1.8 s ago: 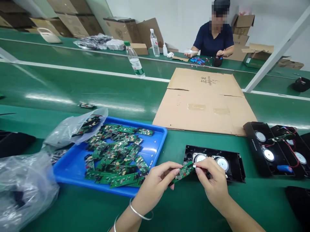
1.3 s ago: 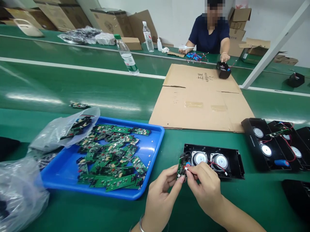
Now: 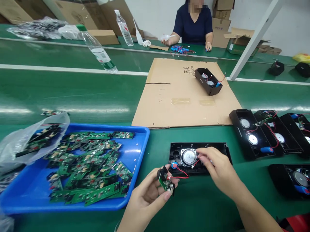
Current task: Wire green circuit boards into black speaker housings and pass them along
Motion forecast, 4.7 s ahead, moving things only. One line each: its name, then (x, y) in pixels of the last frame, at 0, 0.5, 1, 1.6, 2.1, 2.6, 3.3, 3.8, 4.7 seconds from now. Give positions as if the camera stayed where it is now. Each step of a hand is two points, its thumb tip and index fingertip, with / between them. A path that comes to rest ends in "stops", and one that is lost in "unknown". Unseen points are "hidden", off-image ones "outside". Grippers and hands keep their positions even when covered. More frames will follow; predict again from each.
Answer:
green circuit board: (166, 180) (189, 181) (189, 168) (193, 165) (190, 168) (189, 169) (189, 162) stops
left hand: (172, 188)/(169, 168) (195, 185)/(193, 176) (194, 171)/(194, 163) (196, 168)/(197, 158) (193, 170)/(196, 161) (192, 170)/(198, 162) (192, 166)/(193, 157) (195, 166)/(195, 155) (196, 165)/(197, 154)
right hand: (202, 157)/(194, 155) (212, 151)/(202, 155) (207, 157)/(205, 160) (200, 162)/(197, 167) (196, 163)/(196, 168) (196, 162)/(196, 168) (208, 157)/(207, 158) (202, 161)/(199, 166) (203, 164)/(199, 168)

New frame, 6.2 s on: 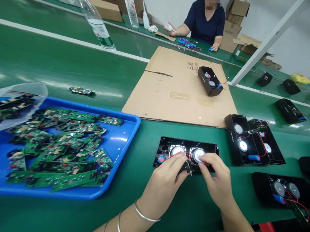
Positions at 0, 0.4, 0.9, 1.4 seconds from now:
green circuit board: (188, 165) (199, 167) (203, 167) (203, 167)
left hand: (188, 168)/(189, 159) (194, 171)/(192, 161) (193, 167)/(196, 159) (189, 168)/(197, 164)
right hand: (202, 163)/(196, 161) (205, 171)/(204, 171) (213, 168)/(209, 171) (212, 166)/(206, 168)

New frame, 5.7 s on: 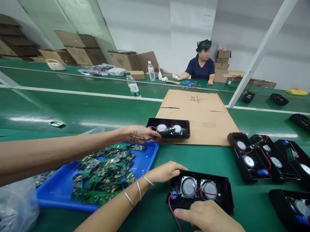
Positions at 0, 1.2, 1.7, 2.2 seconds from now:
black speaker housing: (168, 128) (186, 143) (205, 138) (217, 139)
left hand: (180, 171)/(189, 172) (146, 134)/(149, 133) unknown
right hand: outside/(174, 215) (199, 160)/(200, 141) (211, 158)/(218, 145) (217, 153)/(225, 147)

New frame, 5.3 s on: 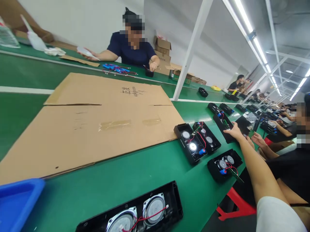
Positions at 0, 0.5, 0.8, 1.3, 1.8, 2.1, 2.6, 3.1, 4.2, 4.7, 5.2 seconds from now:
black speaker housing: (224, 126) (218, 131) (215, 134) stops

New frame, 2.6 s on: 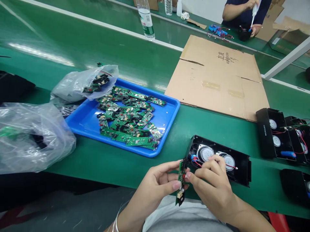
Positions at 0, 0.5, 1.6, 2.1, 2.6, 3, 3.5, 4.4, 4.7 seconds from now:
green circuit board: (181, 183) (186, 178) hidden hidden hidden (208, 163) (208, 161) (209, 163) (210, 167)
left hand: (182, 184)/(185, 162) (189, 192)/(188, 166) unknown
right hand: (194, 178)/(186, 178) (199, 181)/(188, 179) (234, 168)/(236, 173) (215, 176)/(214, 177) (220, 165)/(215, 169) (220, 167)/(215, 171) (226, 162)/(223, 166) (218, 167)/(214, 172) (216, 165)/(213, 171)

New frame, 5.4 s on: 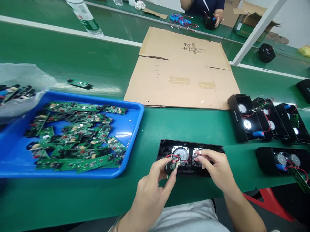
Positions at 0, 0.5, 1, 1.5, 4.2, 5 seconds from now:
black speaker housing: (191, 158) (191, 158) (191, 158) (191, 158) (285, 126) hidden
green circuit board: (172, 166) (180, 164) (179, 166) (179, 168) hidden hidden
black speaker housing: (210, 22) (210, 22) (210, 22) (210, 22) (200, 66) (191, 145)
left hand: (174, 171)/(173, 160) (178, 171)/(182, 161) (179, 171)/(184, 160) (179, 172)/(186, 163) (211, 65)/(207, 74) (168, 142)/(174, 136)
right hand: (196, 156)/(192, 159) (191, 163)/(190, 173) (192, 166)/(190, 174) (188, 169)/(188, 173) (279, 131)/(289, 128) unknown

